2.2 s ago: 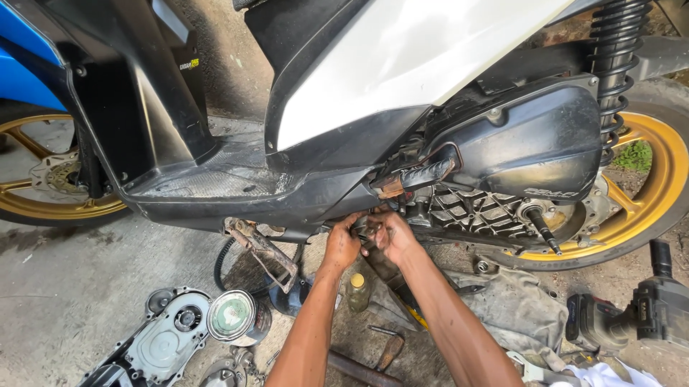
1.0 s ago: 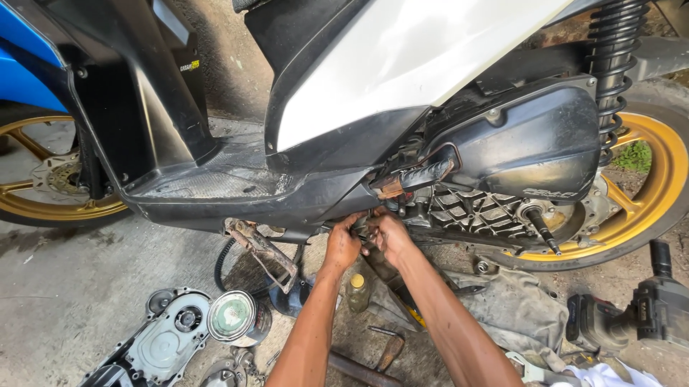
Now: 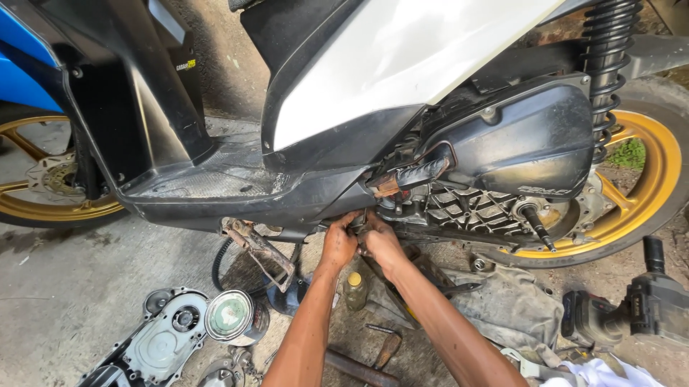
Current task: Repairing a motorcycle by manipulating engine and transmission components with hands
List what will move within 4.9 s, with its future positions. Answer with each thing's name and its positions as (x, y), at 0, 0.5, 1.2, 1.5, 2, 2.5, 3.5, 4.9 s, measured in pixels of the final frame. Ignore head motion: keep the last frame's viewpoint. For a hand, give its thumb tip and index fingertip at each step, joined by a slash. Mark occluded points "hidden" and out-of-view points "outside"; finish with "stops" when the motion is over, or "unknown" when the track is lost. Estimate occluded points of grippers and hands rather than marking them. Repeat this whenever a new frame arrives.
right hand: (363, 239)/(361, 217) (370, 235)/(364, 215) (361, 238)/(365, 224) (354, 240)/(363, 230) (361, 234)/(366, 227) (369, 241)/(369, 231) (374, 226)/(376, 221) (372, 226)/(369, 222)

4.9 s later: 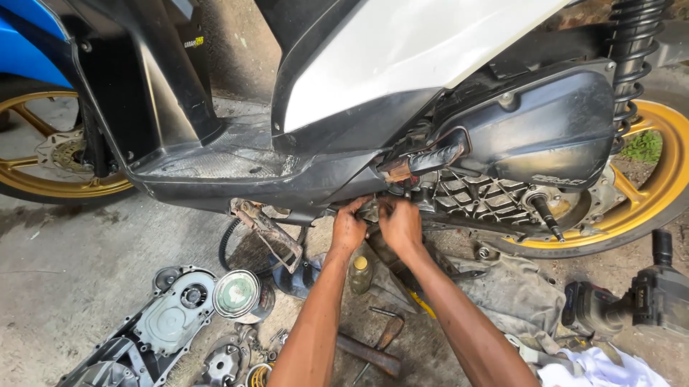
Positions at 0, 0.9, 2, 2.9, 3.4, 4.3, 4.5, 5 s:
small metal engine part: (370, 212) (367, 212) (368, 210) (369, 209) (370, 211) (381, 212) (388, 215) (387, 222)
left hand: (358, 217)/(374, 199) (357, 216)/(374, 198) (357, 215)/(374, 196) (358, 214)/(376, 196) (358, 215)/(375, 198) (371, 206)/(373, 204) (383, 216)/(387, 212) (384, 222)/(382, 219)
right hand: (381, 212)/(378, 208) (375, 195)/(375, 205) (380, 202)/(377, 199) (382, 200)/(379, 195) (385, 197)/(382, 190) (388, 212)/(394, 200) (394, 207)/(397, 197) (391, 212)/(394, 204)

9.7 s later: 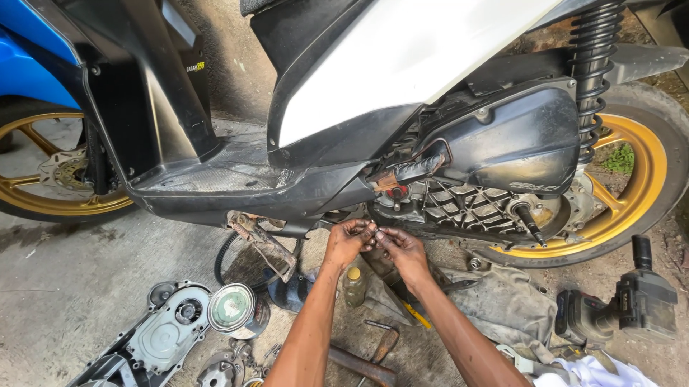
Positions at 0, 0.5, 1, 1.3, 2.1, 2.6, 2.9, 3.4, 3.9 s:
right hand: (379, 237)/(381, 229) (380, 235)/(379, 227) (383, 236)/(381, 228) (380, 236)/(379, 229) (385, 235)/(382, 228) (386, 233)/(380, 231) (380, 231)/(382, 223) (385, 209)/(385, 206) (386, 211)/(388, 210)

